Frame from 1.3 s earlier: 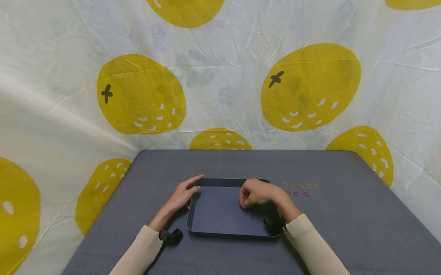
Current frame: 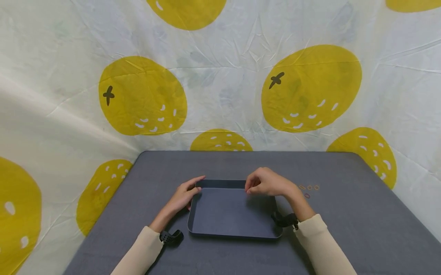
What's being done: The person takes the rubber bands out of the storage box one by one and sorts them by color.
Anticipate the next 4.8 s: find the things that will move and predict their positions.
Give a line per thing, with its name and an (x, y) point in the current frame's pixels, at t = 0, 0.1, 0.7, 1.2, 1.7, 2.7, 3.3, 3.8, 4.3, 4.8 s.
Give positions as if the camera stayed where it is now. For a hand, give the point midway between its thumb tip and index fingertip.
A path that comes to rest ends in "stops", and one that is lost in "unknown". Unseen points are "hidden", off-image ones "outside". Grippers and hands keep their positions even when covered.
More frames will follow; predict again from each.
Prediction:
red rubber band: (248, 193) (249, 192) (262, 190) (279, 190) (289, 190) (315, 193) (316, 195) stops
right hand: (252, 194) (253, 193) (265, 191) (284, 191) (295, 190) (320, 194) (322, 197) stops

